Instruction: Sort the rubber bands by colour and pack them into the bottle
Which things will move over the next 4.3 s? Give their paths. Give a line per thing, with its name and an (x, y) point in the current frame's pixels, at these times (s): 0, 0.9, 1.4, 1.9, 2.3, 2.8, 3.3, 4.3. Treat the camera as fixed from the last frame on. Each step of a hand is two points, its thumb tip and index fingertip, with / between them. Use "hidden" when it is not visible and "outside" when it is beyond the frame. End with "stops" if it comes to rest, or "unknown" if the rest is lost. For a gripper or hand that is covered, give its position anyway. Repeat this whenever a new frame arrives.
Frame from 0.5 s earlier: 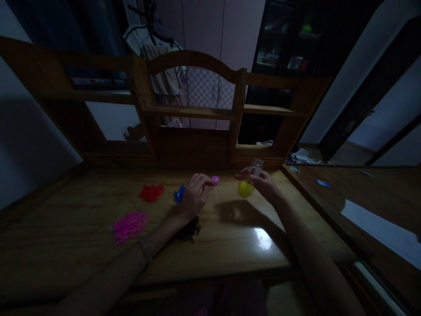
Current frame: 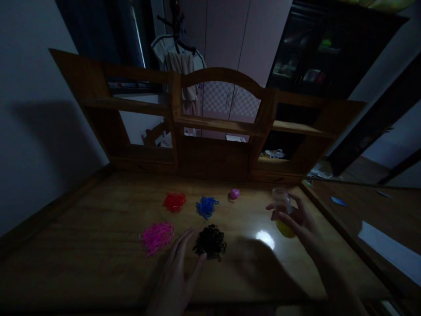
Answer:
small clear bottle: (284, 213) (236, 242) (227, 245) (223, 247) (224, 246) (229, 246) (225, 246) (222, 250)
bunch of black rubber bands: (210, 241) (210, 241) (210, 241) (212, 242) (215, 239) (217, 238) (218, 239) (221, 239)
left hand: (200, 252)/(197, 232) (198, 242)/(193, 228) (205, 231)/(208, 222) (206, 234)/(205, 218) (211, 238)/(207, 216) (215, 227)/(219, 212) (212, 229)/(220, 209) (205, 222)/(217, 199)
right hand: (279, 214)/(279, 197) (244, 248)/(232, 237) (234, 251)/(222, 239) (230, 254)/(222, 235) (230, 258)/(227, 235) (230, 253)/(229, 231) (228, 257)/(227, 233) (228, 261)/(224, 237)

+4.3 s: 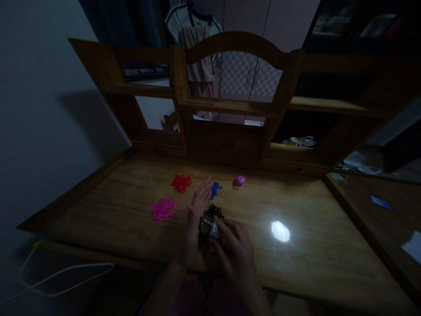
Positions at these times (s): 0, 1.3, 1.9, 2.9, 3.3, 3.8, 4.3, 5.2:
small clear bottle: (214, 231) (231, 258) (210, 241) (217, 235) (239, 226) (240, 231) (232, 234) (234, 232)
bunch of black rubber bands: (210, 220) (210, 218) (209, 219) (207, 218) (213, 220) (212, 225) (212, 226) (221, 226)
left hand: (189, 203)/(210, 182) (200, 241)/(204, 224) (195, 233)/(205, 222) (187, 221)/(198, 212) (214, 224)/(230, 213) (210, 224)/(221, 224) (215, 222)/(218, 218) (219, 219)/(222, 218)
right hand: (218, 241)/(217, 219) (236, 269)/(233, 245) (214, 254)/(211, 232) (220, 248)/(219, 225) (242, 237)/(243, 218) (243, 242)/(243, 222) (237, 246)/(235, 224) (236, 244)/(236, 223)

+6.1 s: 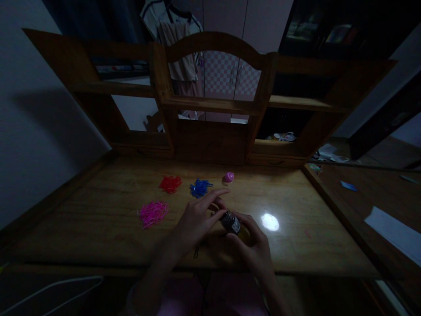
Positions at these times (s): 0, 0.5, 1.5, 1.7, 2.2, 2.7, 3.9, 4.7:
small clear bottle: (233, 225) (240, 226) (256, 233) (255, 232) (256, 230) (244, 231) (241, 229) (248, 226)
bunch of black rubber bands: (226, 220) (237, 224) (256, 233) (255, 233) (259, 232) (250, 236) (248, 233) (253, 233)
left hand: (223, 210)/(230, 191) (228, 205)/(242, 183) (198, 265)/(190, 220) (198, 241)/(201, 220) (196, 234)/(207, 228) (210, 220)/(215, 216) (225, 213)/(228, 213) (210, 248)/(217, 238)
right hand: (231, 234)/(233, 216) (235, 234)/(238, 215) (257, 247)/(255, 223) (257, 245)/(255, 220) (258, 241)/(254, 218) (245, 239)/(241, 218) (241, 237)/(239, 216) (247, 233)/(246, 214)

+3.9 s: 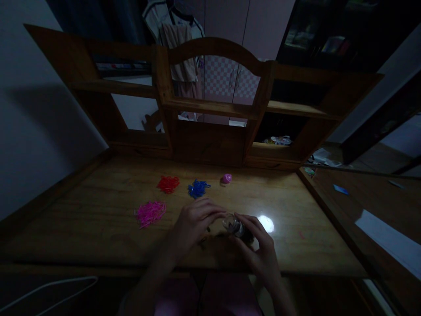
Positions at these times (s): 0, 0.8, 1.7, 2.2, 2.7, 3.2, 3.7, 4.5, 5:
small clear bottle: (238, 229) (245, 227) (245, 227) (246, 226) (246, 228) (249, 226) (260, 224) (256, 223) (255, 223)
bunch of black rubber bands: (245, 233) (249, 233) (250, 233) (252, 233) (250, 233) (254, 232) (263, 231) (259, 230) (259, 230)
left hand: (224, 214)/(226, 214) (207, 248)/(214, 238) (216, 239)/(228, 233) unknown
right hand: (238, 237)/(236, 217) (244, 234)/(243, 215) (243, 234)/(243, 215) (244, 234)/(244, 215) (240, 233)/(241, 213) (246, 232)/(249, 213) (257, 228)/(262, 210) (253, 228)/(257, 210) (252, 227)/(255, 210)

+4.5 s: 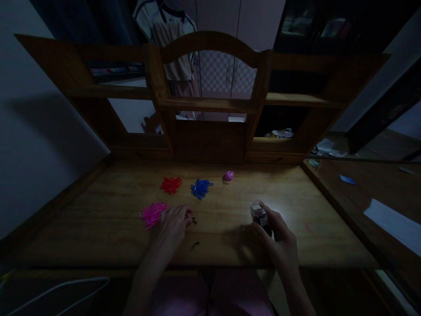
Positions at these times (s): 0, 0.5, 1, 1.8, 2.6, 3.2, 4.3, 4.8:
small clear bottle: (261, 219) (259, 219) (256, 219) (235, 231) (236, 234) (242, 227) (259, 231) (261, 206)
bunch of black rubber bands: (264, 226) (264, 226) (261, 225) (242, 237) (242, 239) (248, 232) (258, 234) (263, 209)
left hand: (189, 218)/(193, 214) (190, 225)/(192, 227) (192, 243)/(198, 243) (207, 223)/(211, 220) (218, 224)/(226, 225) (210, 217)/(209, 215) (194, 214)/(200, 209) (190, 198)/(191, 191)
right hand: (258, 224)/(261, 206) (257, 223)/(259, 206) (252, 222)/(253, 204) (233, 238)/(233, 217) (232, 242)/(230, 220) (240, 235)/(240, 215) (259, 244)/(257, 217) (260, 215)/(260, 196)

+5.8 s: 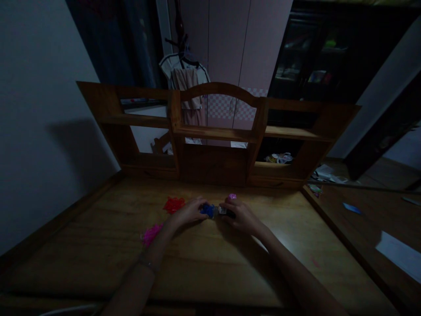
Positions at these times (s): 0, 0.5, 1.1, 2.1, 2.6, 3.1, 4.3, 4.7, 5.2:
small clear bottle: (226, 212) (223, 211) (223, 209) (221, 206) (221, 207) (221, 207) (239, 200) (236, 202) (235, 203)
bunch of black rubber bands: (230, 213) (227, 215) (229, 213) (229, 210) (228, 211) (228, 210) (239, 205) (237, 208) (236, 209)
bunch of blue rubber bands: (208, 211) (211, 209) (213, 206) (214, 204) (215, 204) (217, 204) (238, 195) (235, 197) (233, 198)
left hand: (208, 215)/(210, 209) (209, 211)/(211, 207) (210, 205)/(212, 204) (211, 200)/(213, 200) (213, 203)/(212, 194) (212, 200)/(217, 194) (207, 203)/(208, 200) (208, 220)/(216, 213) (206, 220)/(211, 219)
right hand: (225, 218)/(219, 206) (224, 217)/(217, 205) (224, 214)/(220, 202) (224, 213)/(220, 200) (222, 215)/(219, 201) (222, 215)/(219, 200) (240, 202)/(237, 190) (239, 204)/(234, 193) (237, 205)/(233, 195)

